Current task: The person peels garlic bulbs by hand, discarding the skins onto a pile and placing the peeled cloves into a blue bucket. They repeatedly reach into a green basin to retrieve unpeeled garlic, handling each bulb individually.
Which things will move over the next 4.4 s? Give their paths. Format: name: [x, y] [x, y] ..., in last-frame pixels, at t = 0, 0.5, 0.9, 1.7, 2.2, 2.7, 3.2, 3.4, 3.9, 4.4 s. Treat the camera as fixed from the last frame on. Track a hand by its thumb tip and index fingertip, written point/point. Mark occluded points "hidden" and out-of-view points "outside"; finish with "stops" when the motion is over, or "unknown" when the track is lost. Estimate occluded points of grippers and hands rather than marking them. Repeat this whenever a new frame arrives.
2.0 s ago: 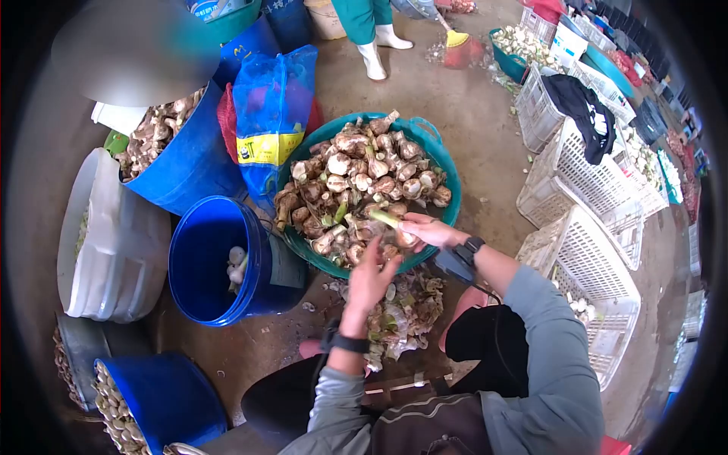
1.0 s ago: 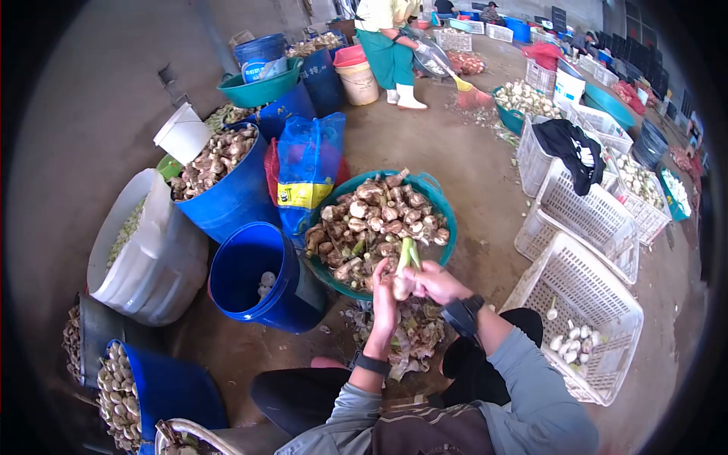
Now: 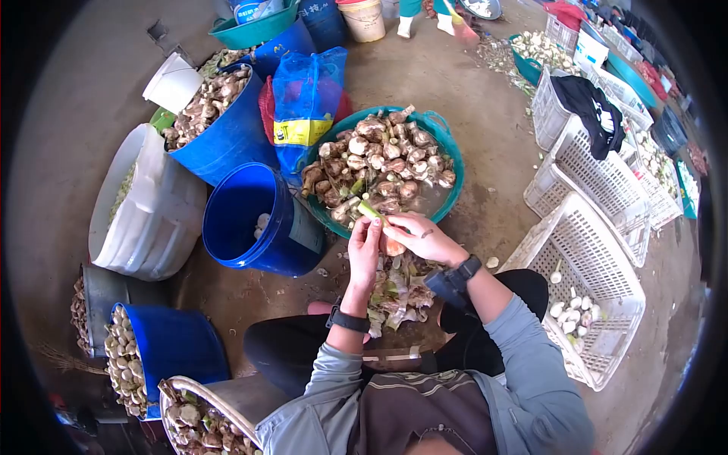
garlic bulb with long green stalk: [387, 235] [402, 226] [393, 227] [387, 233] [383, 225] [389, 238] [372, 238] [352, 231] [335, 221] [329, 222]
left hand: [373, 221]/[378, 222] [409, 243]/[392, 211] [385, 225]/[385, 208] [371, 217]/[397, 219] [363, 217]/[395, 226] [385, 242]/[392, 223] [355, 227]/[363, 219] [333, 221]/[340, 212] [334, 209]/[341, 206] [325, 204]/[332, 195]
right hand: [391, 229]/[388, 221] [407, 218]/[407, 214] [397, 218]/[389, 216] [398, 222]/[395, 226] [402, 215]/[395, 220] [419, 205]/[411, 213] [406, 215]/[398, 217] [394, 237]/[390, 229] [350, 234]/[348, 229] [339, 229]/[338, 224]

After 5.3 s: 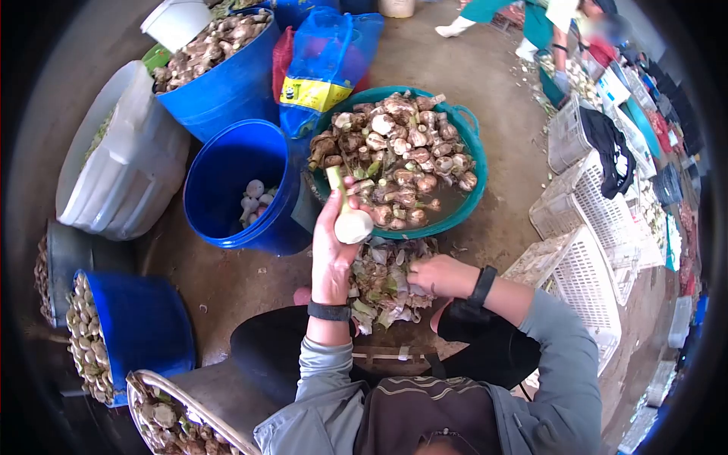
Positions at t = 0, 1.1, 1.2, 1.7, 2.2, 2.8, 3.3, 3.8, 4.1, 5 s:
small garlic bulb with stalk: hidden [426, 205] [435, 223] [438, 253] [445, 239] [430, 233] [547, 237] hidden hidden hidden
white garlic bulb with thin stalk: hidden hidden hidden hidden hidden hidden hidden [405, 213] [407, 195] [435, 252]
left hand: [334, 189]/[350, 180] [431, 227]/[419, 190] [441, 237]/[430, 199] [428, 234]/[452, 230] [452, 235]/[436, 226] [419, 229]/[417, 214] [535, 245]/[532, 207] [400, 217]/[400, 205] [418, 210]/[402, 175] [426, 237]/[428, 219]
right hand: [410, 277]/[408, 271] [431, 205]/[428, 202] [443, 212]/[437, 216] [458, 246]/[451, 237] [470, 243]/[459, 224] [491, 220]/[482, 223] [440, 268]/[447, 260] [406, 216]/[401, 210] [412, 190]/[400, 185] [449, 233]/[440, 238]

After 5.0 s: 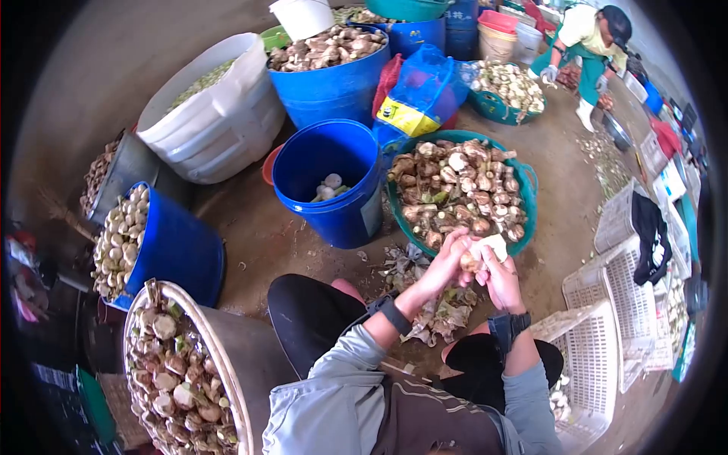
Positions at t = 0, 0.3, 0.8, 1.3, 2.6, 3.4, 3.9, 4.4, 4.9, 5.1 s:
white garlic bulb with thin stalk: [472, 259] [479, 261] [464, 249] [456, 256] [440, 227] [409, 198] hidden hidden hidden hidden
white garlic bulb with short stalk: hidden hidden hidden hidden hidden hidden [463, 228] [483, 222] [489, 255] [490, 258]
left hand: [468, 242]/[473, 234] [482, 275]/[475, 245] [465, 243]/[465, 233] [455, 245]/[462, 236] [435, 209]/[439, 205] [392, 169]/[402, 171] [437, 211]/[429, 190] [482, 237]/[475, 200] [485, 274]/[484, 239] [487, 281]/[490, 243]
right hand: [487, 247]/[478, 250] [491, 253]/[480, 254] [481, 252]/[471, 241] [478, 259]/[470, 256] [457, 234]/[456, 221] [457, 287]/[457, 286] [459, 229]/[456, 221] [494, 215]/[488, 210] [498, 249]/[492, 247] [509, 255]/[502, 250]

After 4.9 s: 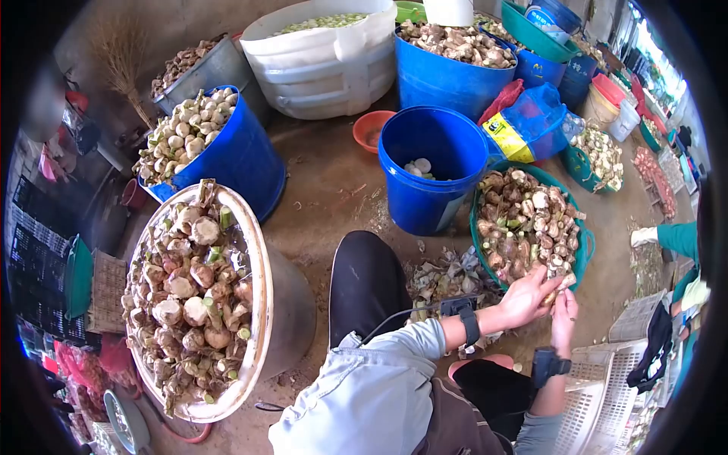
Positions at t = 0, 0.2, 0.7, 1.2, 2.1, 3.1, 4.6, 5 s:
white garlic bulb with short stalk: [553, 291] [554, 295] [544, 290] [540, 298] [538, 278] [518, 215] hidden hidden
left hand: [547, 306]/[559, 275] [549, 312]/[562, 282] [548, 270]/[551, 282] [549, 288]/[550, 283] [539, 292]/[543, 265] [525, 199]/[522, 199] [557, 298]/[557, 263] [555, 265]/[561, 272]
right hand: [560, 291]/[554, 287] [566, 299]/[562, 292] [551, 295]/[548, 291] [559, 294]/[552, 290] [542, 300]/[549, 283] [507, 315]/[504, 313] [569, 296]/[562, 288] [564, 299]/[564, 298]

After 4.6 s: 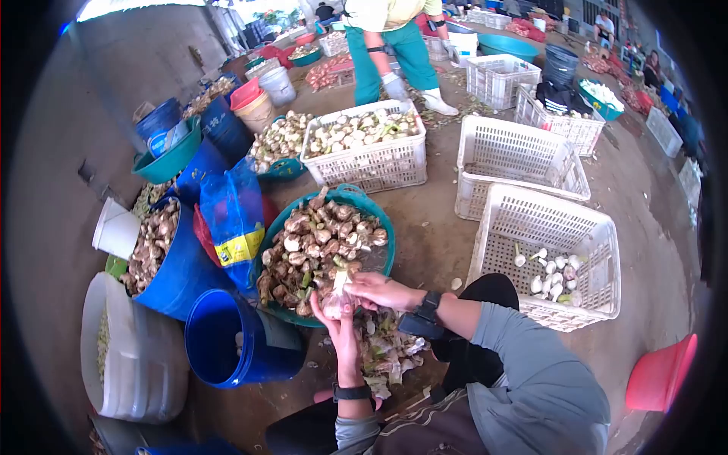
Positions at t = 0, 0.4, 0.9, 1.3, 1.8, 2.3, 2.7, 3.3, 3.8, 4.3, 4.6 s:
purple-striped garlic bulb: [338, 301] [340, 301] [339, 302] [329, 318] [346, 321] [335, 306] [328, 308] [341, 299] [338, 301] [330, 315] [325, 306]
left hand: [345, 304]/[316, 291] [315, 298]/[328, 285] [352, 300]/[334, 292] [342, 321]/[324, 304] [350, 322]/[335, 296] [335, 301]/[324, 291] [349, 311]/[327, 297] [357, 309]/[329, 285] [331, 305]/[314, 288] [335, 317]/[322, 293] [336, 308]/[312, 296]
right hand: [348, 289]/[341, 292] [349, 296]/[349, 294] [354, 280]/[354, 283] [342, 311]/[326, 301] [342, 309]/[342, 307] [350, 279]/[348, 281] [344, 293]/[338, 287] [345, 291]/[340, 287] [341, 283]/[337, 291] [345, 293]/[338, 298] [348, 285]/[338, 288]

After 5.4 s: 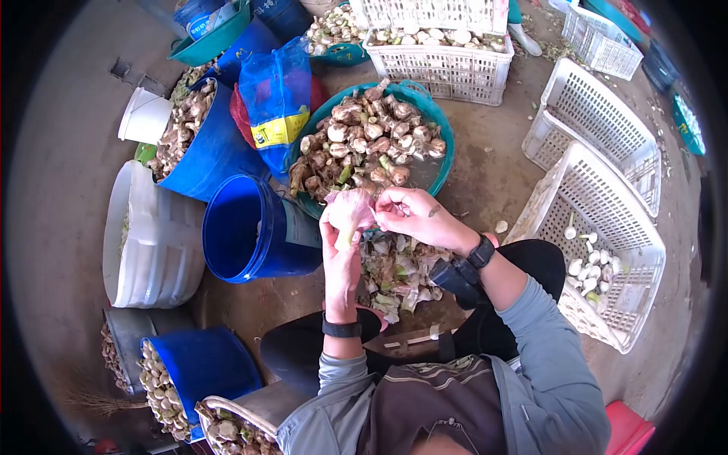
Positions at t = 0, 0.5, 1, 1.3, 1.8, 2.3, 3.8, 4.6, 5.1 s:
purple-striped garlic bulb: [349, 213] [346, 226] [384, 189] [541, 156] hidden hidden hidden hidden hidden
large garlic bulb with green stalk: [398, 174] [398, 174] [398, 174] [398, 174] [398, 175] [350, 184] [363, 212] [375, 226] [381, 214]
left hand: [358, 230]/[335, 202] [326, 230]/[347, 212] [364, 224]/[372, 223] [354, 221]/[349, 211] [364, 213]/[365, 205] [368, 191]/[337, 173] [361, 221]/[343, 196] [371, 218]/[359, 206] [376, 224]/[370, 200]
right hand: [380, 219]/[381, 216] [374, 213]/[365, 206] [389, 181]/[378, 172] [539, 147]/[540, 135] [387, 178]/[396, 166] [353, 173]/[352, 173] [384, 208]/[378, 204] [381, 215]/[369, 199] [417, 175]/[402, 184]

